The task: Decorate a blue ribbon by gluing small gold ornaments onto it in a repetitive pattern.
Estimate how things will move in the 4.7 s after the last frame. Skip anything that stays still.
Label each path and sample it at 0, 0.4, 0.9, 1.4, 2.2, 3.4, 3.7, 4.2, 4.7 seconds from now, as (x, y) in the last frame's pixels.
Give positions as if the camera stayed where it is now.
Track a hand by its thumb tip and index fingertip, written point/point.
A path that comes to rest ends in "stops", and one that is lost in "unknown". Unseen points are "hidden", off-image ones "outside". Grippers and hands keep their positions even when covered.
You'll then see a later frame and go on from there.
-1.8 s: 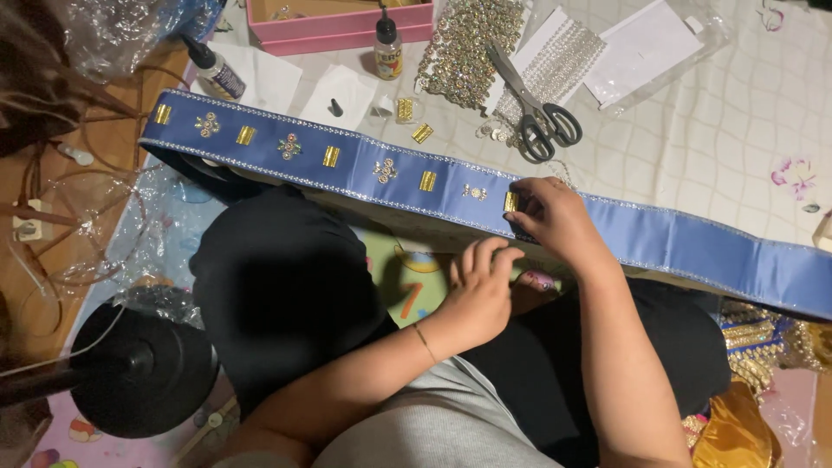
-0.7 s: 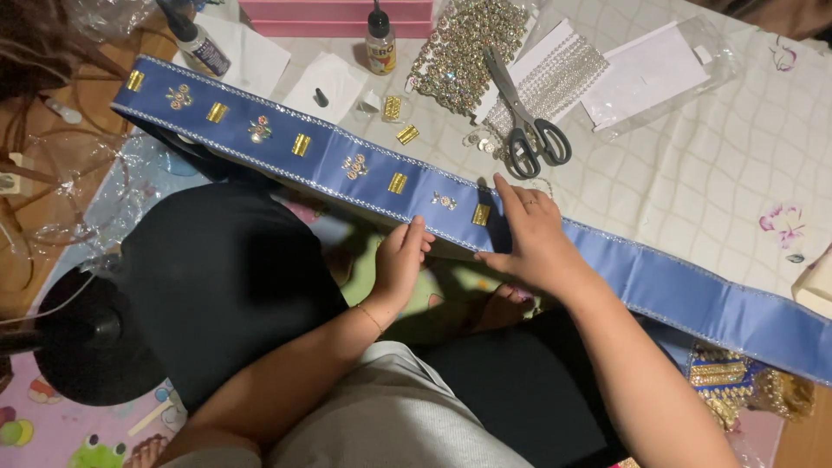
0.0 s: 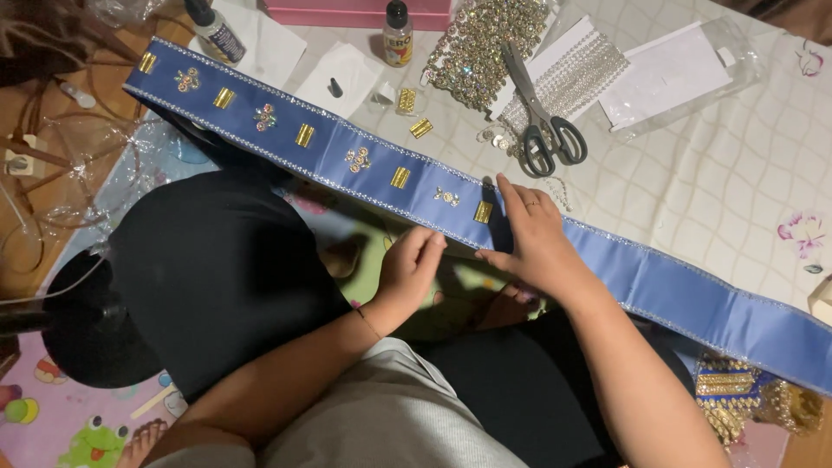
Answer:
left hand: (438, 236)/(443, 250) (455, 254)/(471, 235) (454, 257)/(466, 234) (452, 258)/(463, 240) (456, 255)/(470, 248) (456, 261)/(471, 251) (463, 260)/(474, 247) (474, 276)/(473, 252) (457, 274)/(471, 262)
right hand: (481, 258)/(500, 175) (477, 253)/(496, 187) (479, 229)/(489, 207) (478, 226)/(488, 207) (477, 230)/(485, 207) stops

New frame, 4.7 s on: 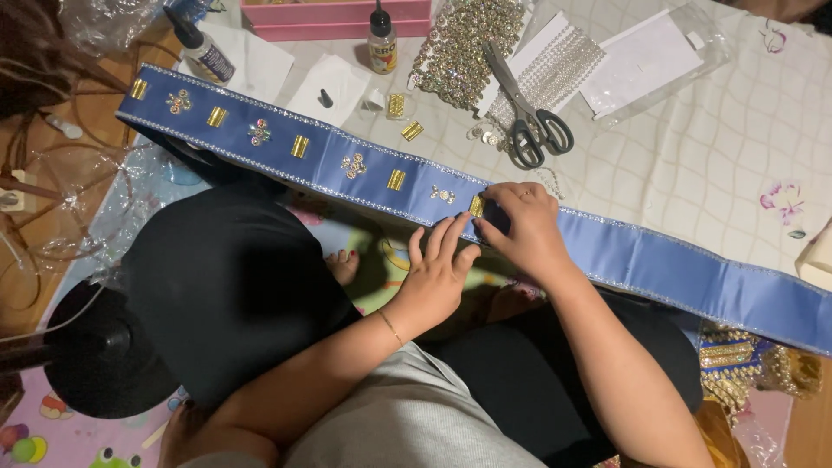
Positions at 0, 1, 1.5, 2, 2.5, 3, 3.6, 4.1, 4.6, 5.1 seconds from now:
small clear glue bottle with black nozzle and yellow label: (381, 45) (381, 45) (383, 41) (388, 40) outside (522, 170) (541, 179) (536, 178) stops
left hand: (461, 266)/(474, 253) (425, 191)/(417, 185) (385, 51)/(361, 27) (406, 61)/(383, 21) (392, 16)/outside (503, 190)/(522, 141) (474, 216)/(491, 187) (450, 232)/(467, 210) (473, 223)/(477, 206) (467, 199)/(461, 201)
right hand: (480, 225)/(485, 197) (478, 206)/(488, 207) (518, 169)/(524, 180) (515, 171)/(515, 167) (525, 173)/(527, 166) (557, 156)/(524, 178) (567, 166)/(540, 180) (560, 167)/(541, 179) stops

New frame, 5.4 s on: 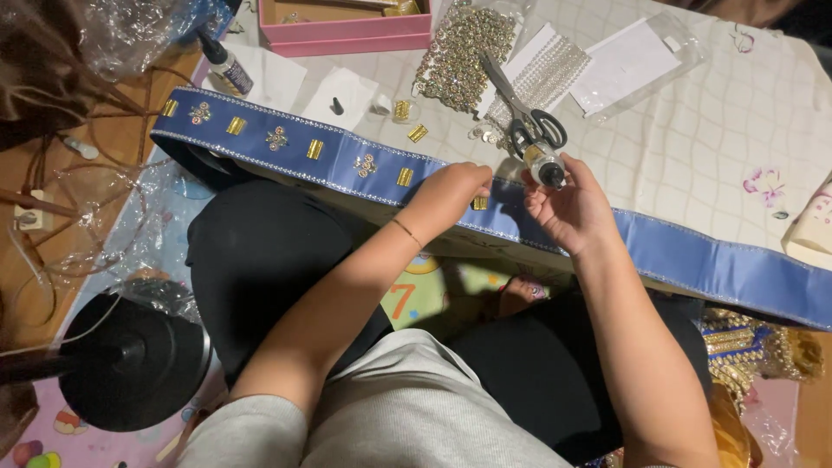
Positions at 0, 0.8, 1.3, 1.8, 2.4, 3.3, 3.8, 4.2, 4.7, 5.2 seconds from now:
small clear glue bottle with black nozzle and yellow label: (543, 165) (532, 142) (517, 150) (514, 154) (511, 156) (514, 154) (517, 149) (516, 151) (509, 153) (519, 154)
left hand: (489, 192)/(485, 189) (527, 150)/(518, 102) (519, 179)/(522, 122) (517, 173)/(523, 130) (517, 174)/(523, 133) (519, 173)/(524, 129) (522, 169)/(527, 126) (519, 168)/(525, 126) (515, 171)/(519, 130) (526, 172)/(529, 129)
right hand: (570, 154)/(549, 169) (512, 158)/(530, 128) (498, 171)/(517, 137) (499, 170)/(515, 141) (498, 171)/(511, 145) (503, 169)/(516, 142) (505, 164)/(520, 137) (503, 165)/(516, 139) (496, 168)/(512, 143) (507, 168)/(522, 143)

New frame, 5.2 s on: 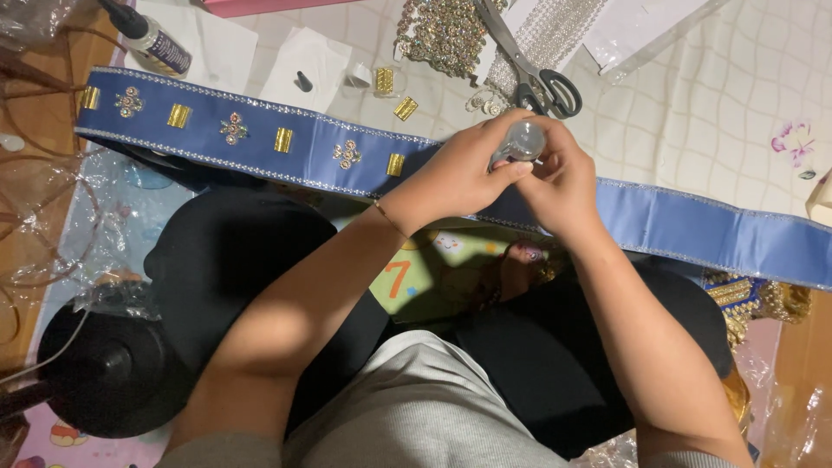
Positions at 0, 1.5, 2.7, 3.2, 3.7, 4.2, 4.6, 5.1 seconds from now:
small clear glue bottle with black nozzle and yellow label: (520, 143) (513, 144) (565, 132) (553, 136) (530, 145) (528, 149) (460, 56) (422, 54)
left hand: (529, 169)/(532, 114) (525, 169)/(528, 115) (485, 96)/(489, 34) (464, 102)/(487, 69) (506, 164)/(542, 117) (516, 175)/(546, 123) (469, 90)/(465, 35) (429, 79)/(416, 31)
right hand: (505, 158)/(523, 128) (501, 162)/(518, 130) (587, 114)/(588, 98) (584, 107)/(549, 121) (554, 112)/(510, 148) (552, 119)/(505, 161) (553, 120)/(527, 128) (511, 181)/(520, 152)

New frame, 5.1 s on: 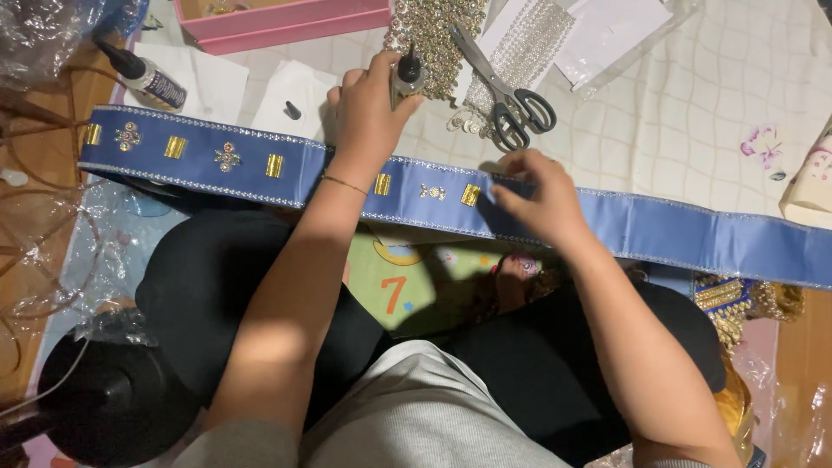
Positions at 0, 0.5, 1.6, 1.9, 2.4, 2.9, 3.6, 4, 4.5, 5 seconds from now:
gold rectangular ornament: (471, 195) (474, 194) (488, 196) (489, 197) (490, 196) (489, 190) (482, 192) (472, 196) stops
left hand: (416, 102)/(401, 58) (397, 101)/(396, 41) (472, 197)/(478, 190) (473, 195)/(482, 188) (477, 192)/(479, 185) (483, 197)/(478, 189) (436, 238)/(449, 211) (463, 257)/(471, 221) (466, 266)/(484, 244) (473, 262)/(489, 244)
right hand: (498, 195)/(505, 168) (479, 210)/(485, 170) (486, 210)/(502, 155) (486, 210)/(504, 153) (488, 212)/(505, 155) (481, 209)/(491, 158) (484, 209)/(507, 161) (480, 217)/(498, 173) stops

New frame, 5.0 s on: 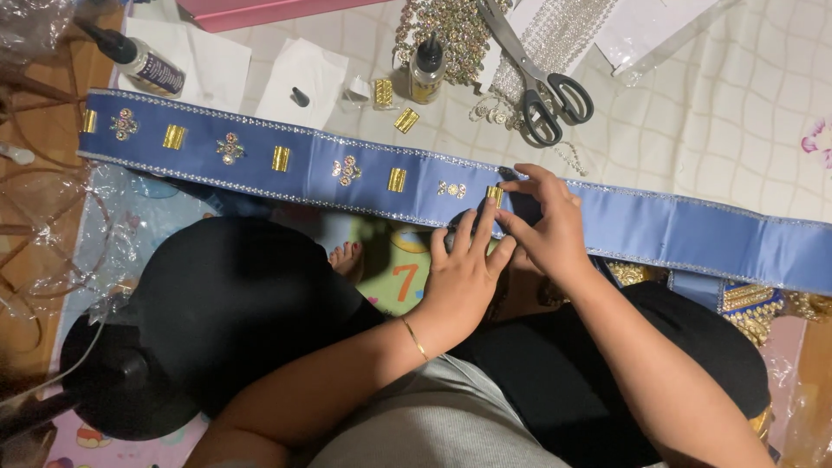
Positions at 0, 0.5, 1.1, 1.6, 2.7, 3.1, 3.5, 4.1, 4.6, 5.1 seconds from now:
left hand: (490, 261)/(508, 244) (492, 256)/(505, 242) (494, 261)/(508, 247) (497, 264)/(506, 254) (495, 247)/(507, 240) (502, 240)/(510, 238) (503, 236)/(510, 236) (505, 226)/(509, 234) (488, 207)/(496, 202) (475, 232)/(497, 204)
right hand: (496, 217)/(519, 166) (498, 220)/(519, 167) (498, 216)/(515, 163) (500, 215)/(513, 162) (501, 214)/(512, 161) (501, 212)/(515, 159) (521, 204)/(520, 156) (530, 214)/(513, 153) (526, 228)/(518, 149) (510, 207)/(506, 155)

